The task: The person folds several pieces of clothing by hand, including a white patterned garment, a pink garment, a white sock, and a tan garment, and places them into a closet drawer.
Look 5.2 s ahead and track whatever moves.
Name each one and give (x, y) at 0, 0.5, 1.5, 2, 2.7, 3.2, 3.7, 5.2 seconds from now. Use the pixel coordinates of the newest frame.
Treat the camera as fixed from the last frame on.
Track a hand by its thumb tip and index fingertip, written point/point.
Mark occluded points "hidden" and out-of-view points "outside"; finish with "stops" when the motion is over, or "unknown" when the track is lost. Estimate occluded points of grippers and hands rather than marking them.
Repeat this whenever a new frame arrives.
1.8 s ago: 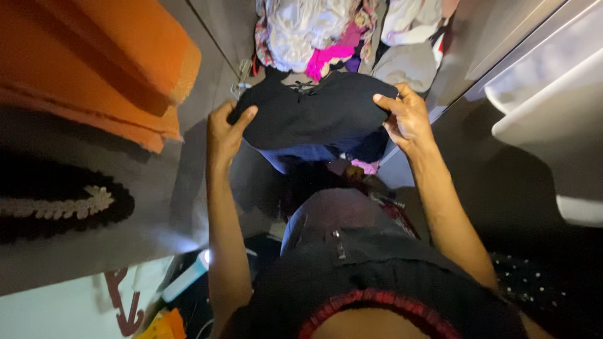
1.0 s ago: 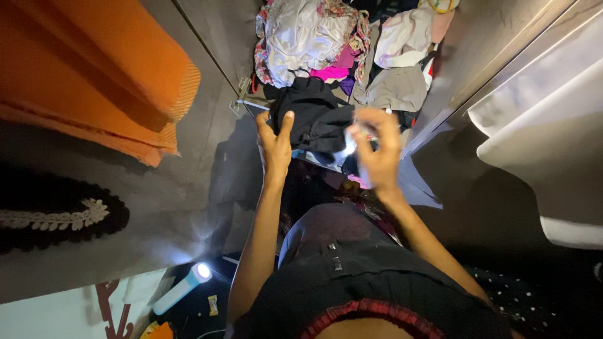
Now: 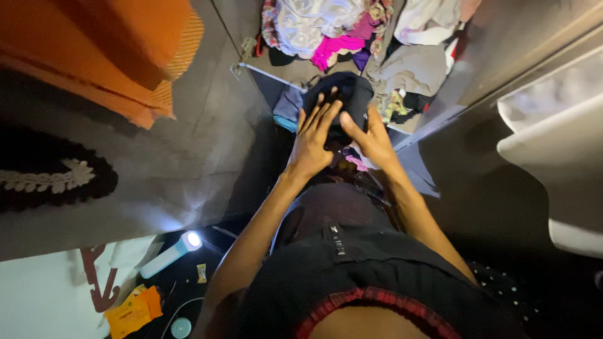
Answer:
black garment: (339, 104) (318, 112) (318, 144) (310, 124) (323, 124) (323, 124) (323, 124) hidden
white satin garment with floral pattern: (316, 21) (316, 21) (316, 21) (316, 21) (316, 21) (316, 21) (333, 36) (324, 107)
left hand: (345, 149)/(339, 99) (307, 134)/(310, 121) (324, 187)/(324, 192) (303, 179)/(301, 177) (309, 164)/(306, 162) (312, 153)/(310, 148) (310, 131)/(279, 100) (292, 74)/(304, 69)
right hand: (344, 121)/(352, 99) (338, 113)/(356, 83) (324, 134)/(324, 130) (318, 118)/(324, 112) (325, 156)/(331, 152) (368, 57)/(376, 58) (344, 60)/(338, 59) (368, 117)/(371, 123)

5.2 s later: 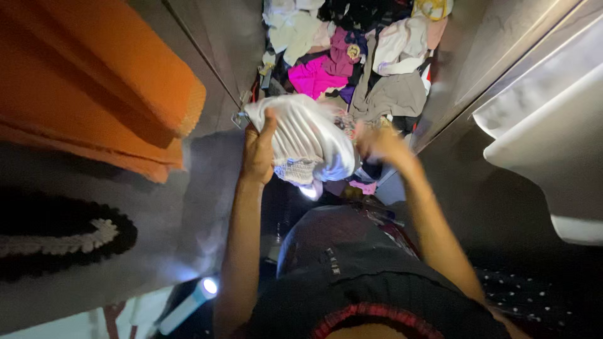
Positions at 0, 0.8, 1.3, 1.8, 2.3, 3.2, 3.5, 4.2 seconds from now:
white satin garment with floral pattern: (306, 139) (278, 162) (310, 152) (313, 136) (310, 137) (335, 158) (332, 168) (355, 161)
left hand: (270, 114)/(282, 108) (230, 146)/(241, 132) (236, 156)/(243, 167) (213, 141)/(219, 139) (210, 146)/(199, 139) (272, 141)/(269, 134) (288, 135)/(286, 135) (344, 164)/(339, 139)
right hand: (353, 142)/(359, 147) (336, 166)/(323, 159) (376, 140)/(365, 124) (388, 103)/(395, 85) (379, 91)/(390, 71) (415, 169)/(414, 156) (390, 150)/(396, 143) (348, 176)/(357, 142)

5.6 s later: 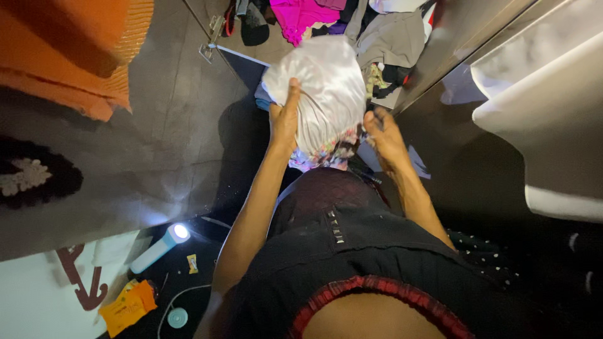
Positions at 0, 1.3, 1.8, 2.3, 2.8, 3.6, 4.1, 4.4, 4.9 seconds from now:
white satin garment with floral pattern: (318, 99) (326, 106) (331, 118) (327, 135) (316, 114) (346, 95) (311, 100) (323, 101) (319, 152)
left hand: (299, 83)/(306, 83) (301, 106)/(302, 97) (309, 114)/(313, 104) (332, 153)/(348, 69) (315, 117)/(313, 94) (306, 97)/(311, 91) (287, 99)/(302, 92) (299, 109)/(308, 103) (308, 169)/(308, 103)
right hand: (370, 115)/(371, 111) (366, 125)/(359, 110) (356, 113)/(340, 111) (339, 139)/(339, 122) (330, 108)/(345, 63) (281, 116)/(289, 67) (343, 91)/(351, 66) (349, 105)/(341, 91) (327, 161)/(321, 141)

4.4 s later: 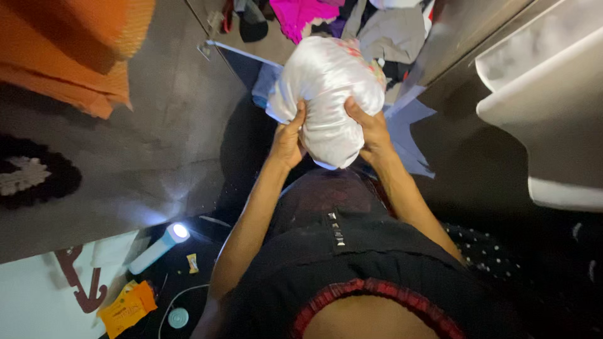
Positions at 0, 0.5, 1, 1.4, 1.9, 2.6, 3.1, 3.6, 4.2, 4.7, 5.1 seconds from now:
white satin garment with floral pattern: (327, 99) (320, 149) (317, 159) (305, 152) (287, 115) (268, 110) (280, 80) (289, 74) (300, 72) (276, 90) (276, 90)
left hand: (302, 106)/(311, 100) (309, 167)/(312, 100) (315, 167)/(313, 149) (303, 159)/(294, 147) (283, 122)/(264, 114) (272, 122)/(252, 120) (283, 85)/(259, 86) (290, 77)/(284, 75) (296, 93)/(288, 80) (299, 111)/(283, 96) (311, 136)/(292, 115)
right hand: (353, 103)/(345, 89) (329, 160)/(323, 139) (327, 152)/(327, 139) (313, 140)/(310, 130) (300, 113)/(300, 113) (275, 110)/(286, 89) (297, 69)/(305, 52) unknown

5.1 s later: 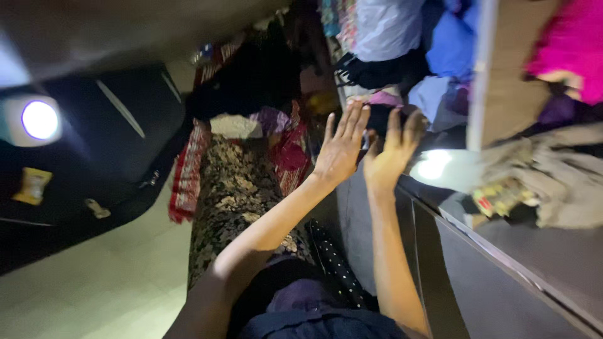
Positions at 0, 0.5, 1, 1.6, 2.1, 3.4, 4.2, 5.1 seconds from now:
bright pink underwear: (570, 45) (570, 45) (562, 64) outside (531, 320) (445, 213) (445, 183) (386, 200)
left hand: (352, 146)/(363, 106) (395, 193)/(427, 138) (398, 212)/(449, 164) (586, 321)/outside outside (503, 219)/(493, 186) (408, 109)/(412, 89) (382, 218)/(379, 185)
right hand: (372, 131)/(395, 108) (435, 199)/(485, 179) (564, 98)/(599, 97) outside outside (535, 318)/(527, 301) (535, 323)/(519, 304) (462, 272)/(466, 263)

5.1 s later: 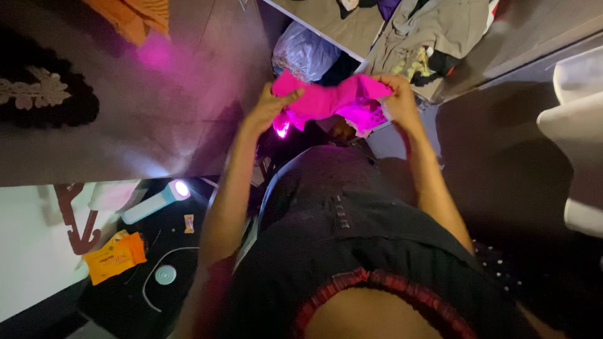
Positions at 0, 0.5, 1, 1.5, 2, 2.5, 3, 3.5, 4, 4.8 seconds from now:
bright pink underwear: (330, 101) (328, 118) (327, 112) (338, 103) (363, 70) (363, 72) (373, 83) (377, 92) (381, 88) (388, 77)
left hand: (297, 93)/(295, 86) (280, 107)/(281, 113) (282, 115)/(283, 111) (292, 74)/(289, 73) (297, 39)/(296, 38) (318, 23)/(319, 28) (371, 39)/(385, 36) (368, 47)/(380, 41) (354, 53)/(358, 52) (347, 45)/(346, 30)
right hand: (375, 86)/(372, 81) (372, 93)/(371, 97) (369, 102)/(367, 100) (393, 78)/(394, 74) (435, 51)/(434, 50) (426, 35)/(424, 38) (376, 68)/(384, 56) (402, 76)/(431, 42) (409, 72)/(412, 67) (411, 56)/(411, 54)

